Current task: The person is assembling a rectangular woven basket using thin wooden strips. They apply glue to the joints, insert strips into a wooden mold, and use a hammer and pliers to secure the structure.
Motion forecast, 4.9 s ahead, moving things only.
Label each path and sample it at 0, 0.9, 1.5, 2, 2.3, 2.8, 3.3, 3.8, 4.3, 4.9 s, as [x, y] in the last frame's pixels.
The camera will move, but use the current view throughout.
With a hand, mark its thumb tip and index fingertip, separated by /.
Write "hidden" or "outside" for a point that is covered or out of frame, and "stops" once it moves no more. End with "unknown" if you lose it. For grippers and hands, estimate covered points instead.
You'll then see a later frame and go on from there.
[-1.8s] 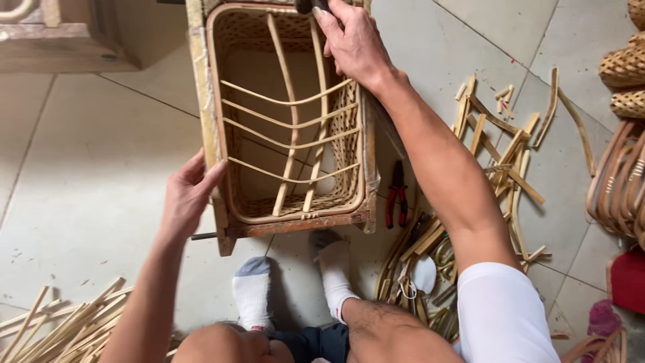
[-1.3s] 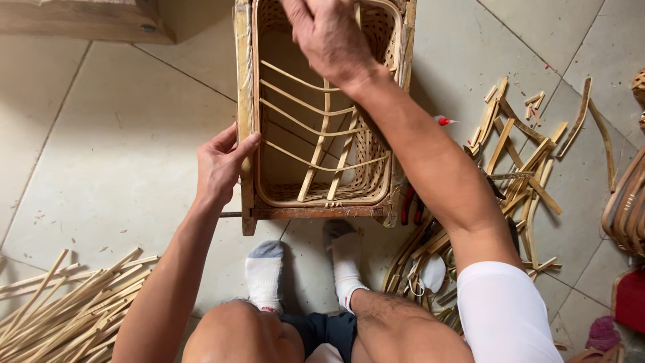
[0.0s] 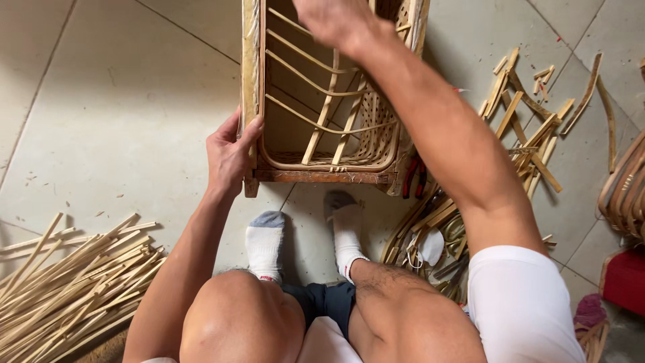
hammer with dark handle: [345, 40] [300, 44] [302, 137] [422, 229] [383, 225] [446, 203] [447, 158] [450, 78] [384, 29] [396, 124]
left hand: [259, 120]/[252, 100] [239, 141]/[239, 125] [218, 146]/[237, 127] [289, 186]/[284, 157] [293, 181]/[288, 155] [311, 181]/[303, 164] [256, 129]/[242, 104] [261, 80]/[250, 60] [261, 78]/[251, 55] [241, 149]/[233, 131]
right hand: outside [278, 21]/[272, 2] [280, 131]/[265, 96] [408, 223]/[412, 200] [361, 214]/[362, 187] [430, 189]/[430, 168] [435, 127]/[433, 109] [438, 10]/[427, 13] outside [374, 121]/[377, 85]

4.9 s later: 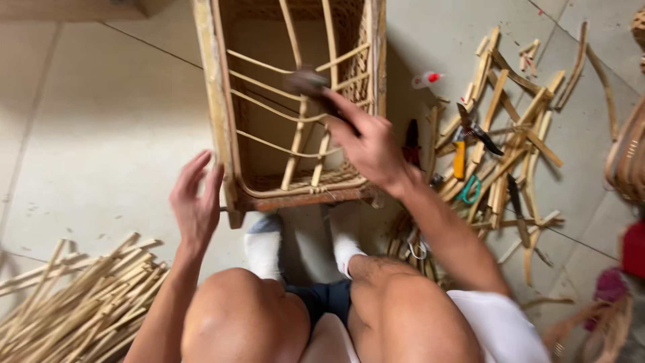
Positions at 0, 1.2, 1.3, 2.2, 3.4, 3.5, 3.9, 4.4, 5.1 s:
hammer with dark handle: [351, 123] [384, 233] stops
red and black pliers: [411, 147] [411, 147] [421, 169] [241, 29] [266, 40] [334, 46] [420, 157] [392, 143] [392, 143]
small glue bottle with red nozzle: [426, 80] [426, 80] [426, 80] [426, 80] [426, 80] [426, 80] [426, 80] [437, 94] outside
left hand: [216, 167]/[209, 152] [283, 222]/[274, 205] [283, 221]/[274, 203] outside outside [213, 16]/outside [241, 177]/[231, 154] [193, 176]/[219, 176] [203, 26]/[175, 4]
right hand: [333, 123]/[331, 89] [400, 178]/[424, 160] [408, 173]/[425, 167] [287, 70]/[271, 62] [298, 75]/[285, 78] [348, 67]/[339, 75] [417, 169]/[418, 169] [425, 86]/[437, 82] [296, 15]/outside

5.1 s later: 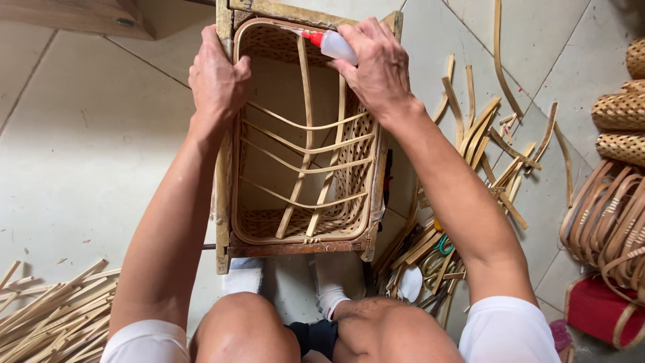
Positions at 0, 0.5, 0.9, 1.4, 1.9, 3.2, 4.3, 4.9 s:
small glue bottle with red nozzle: [333, 43] [301, 29] [308, 31] [342, 38] [365, 42] [429, 70] [401, 124] [401, 107]
left hand: [243, 57]/[221, 33] [247, 58]/[221, 36] [250, 61]/[224, 37] [249, 61]/[228, 36] [251, 63]/[232, 40] [243, 66]/[227, 45] [241, 124]/[228, 109] [241, 129]/[227, 112]
right hand: [335, 66]/[340, 32] [319, 51]/[317, 19] [327, 49]/[324, 26] [350, 57]/[353, 30] [370, 58]/[373, 35] [419, 83]/[427, 65] [399, 125]/[389, 131] [400, 106]/[388, 115]

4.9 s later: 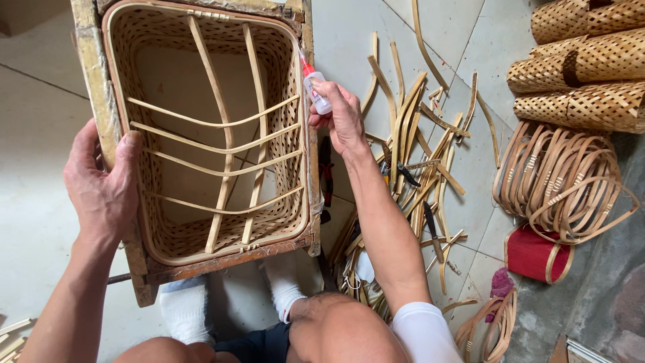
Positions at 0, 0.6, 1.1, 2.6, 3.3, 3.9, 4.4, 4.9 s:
small glue bottle with red nozzle: [316, 89] [318, 129] [315, 125] [318, 199] [318, 238] [322, 237] [317, 240] [296, 242]
left hand: [131, 138]/[110, 118] [132, 135]/[110, 115] [128, 136]/[110, 115] [122, 135]/[109, 113] [121, 137]/[112, 115] [166, 269]/[133, 228] [169, 267]/[132, 233] [172, 267]/[132, 235]
right hand: [321, 83]/[313, 94] [323, 125]/[314, 133] [320, 122]/[311, 130] [320, 198]/[318, 205] [320, 237]/[319, 243] [323, 247]/[328, 225] [321, 245]/[321, 230] [301, 246]/[299, 232]

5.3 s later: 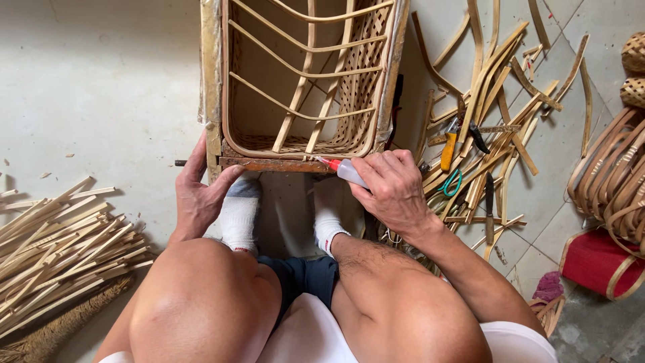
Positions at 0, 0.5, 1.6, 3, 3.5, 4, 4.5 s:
small glue bottle with red nozzle: [349, 171] [325, 171] [286, 169] [227, 92] [225, 87] [228, 70] [235, 18]
left hand: [241, 169]/[210, 129] [239, 170]/[206, 130] [241, 171]/[204, 130] [226, 158]/[207, 131] stops
right hand: [353, 182]/[354, 159] [328, 182]/[327, 156] [294, 177]/[294, 159] [239, 81]/[217, 69] [238, 75]/[216, 64] [246, 57]/[221, 44] outside

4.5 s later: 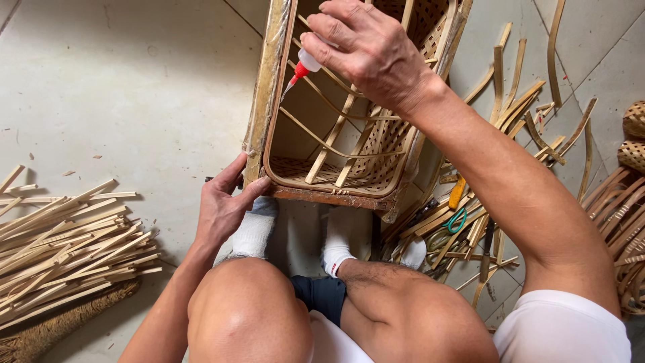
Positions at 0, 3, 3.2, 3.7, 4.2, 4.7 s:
small glue bottle with red nozzle: [308, 61] outside outside outside [486, 2] [510, 27]
right hand: [327, 46]/[315, 37] outside outside outside [485, 17]/outside [513, 37]/[525, 18]

